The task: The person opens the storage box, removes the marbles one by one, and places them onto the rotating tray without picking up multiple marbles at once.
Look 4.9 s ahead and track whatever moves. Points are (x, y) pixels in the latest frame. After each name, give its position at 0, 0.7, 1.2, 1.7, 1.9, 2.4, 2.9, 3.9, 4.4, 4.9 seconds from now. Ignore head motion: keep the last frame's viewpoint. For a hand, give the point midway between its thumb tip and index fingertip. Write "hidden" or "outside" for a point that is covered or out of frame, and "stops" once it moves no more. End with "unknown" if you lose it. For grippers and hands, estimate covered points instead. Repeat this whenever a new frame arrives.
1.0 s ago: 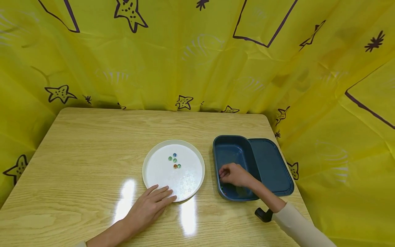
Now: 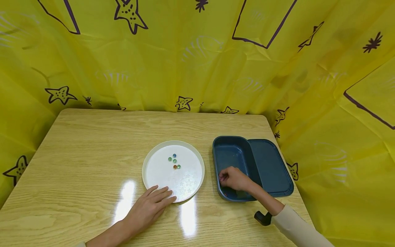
pale green glass marble: hidden (222, 172) (220, 162) (207, 158) (200, 158) (187, 159) (180, 160) stops
right hand: (224, 183) (224, 173) (223, 162) (210, 158) (203, 157) (189, 159) (183, 161) (181, 162) (181, 163) (183, 159)

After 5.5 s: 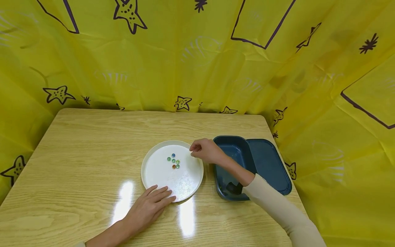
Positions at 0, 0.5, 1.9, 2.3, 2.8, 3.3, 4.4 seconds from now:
yellow-green glass marble: hidden hidden hidden hidden hidden (221, 181) (201, 161)
right hand: (194, 153) (212, 154) (223, 182) (222, 184) (223, 186) (223, 181) (202, 160)

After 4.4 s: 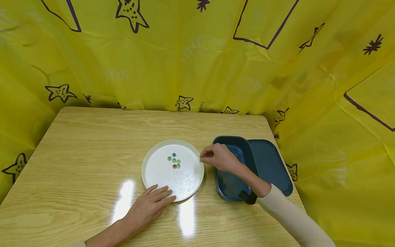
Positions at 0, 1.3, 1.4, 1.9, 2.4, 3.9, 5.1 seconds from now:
yellow-green glass marble: (201, 161) (178, 155) (178, 155) (177, 158) (177, 158) stops
right hand: (203, 160) (181, 156) (180, 156) (180, 158) (180, 158) (216, 155) (225, 190)

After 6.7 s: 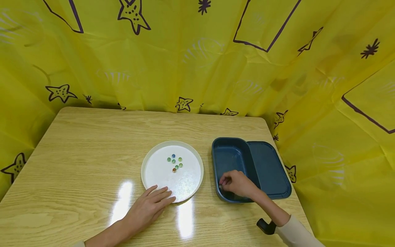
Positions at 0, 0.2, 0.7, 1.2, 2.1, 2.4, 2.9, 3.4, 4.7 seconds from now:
green glass marble: (221, 186) (221, 179) (216, 167) (202, 161) (181, 156) (178, 155) stops
right hand: (225, 187) (225, 181) (219, 169) (205, 163) (184, 157) (181, 156) (180, 157) (180, 157) (182, 152)

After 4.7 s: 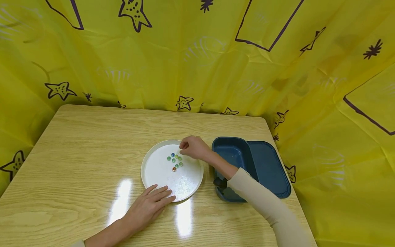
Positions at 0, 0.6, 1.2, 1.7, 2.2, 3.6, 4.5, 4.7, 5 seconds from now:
clear greenish glass marble: hidden hidden hidden hidden hidden (225, 171) (200, 155) (193, 153) (184, 152)
right hand: (183, 151) (204, 151) (223, 168) (225, 187) (225, 191) (227, 173) (202, 155) (195, 153) (186, 152)

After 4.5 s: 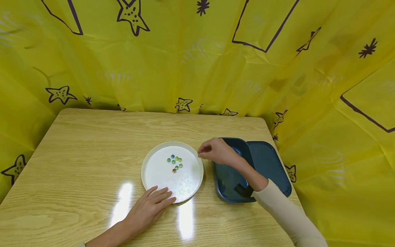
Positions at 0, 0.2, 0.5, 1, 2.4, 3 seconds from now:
clear greenish glass marble: (199, 156) (192, 154) (183, 153) (173, 151) (168, 155) hidden
right hand: (201, 156) (194, 154) (185, 153) (176, 151) (170, 156) unknown

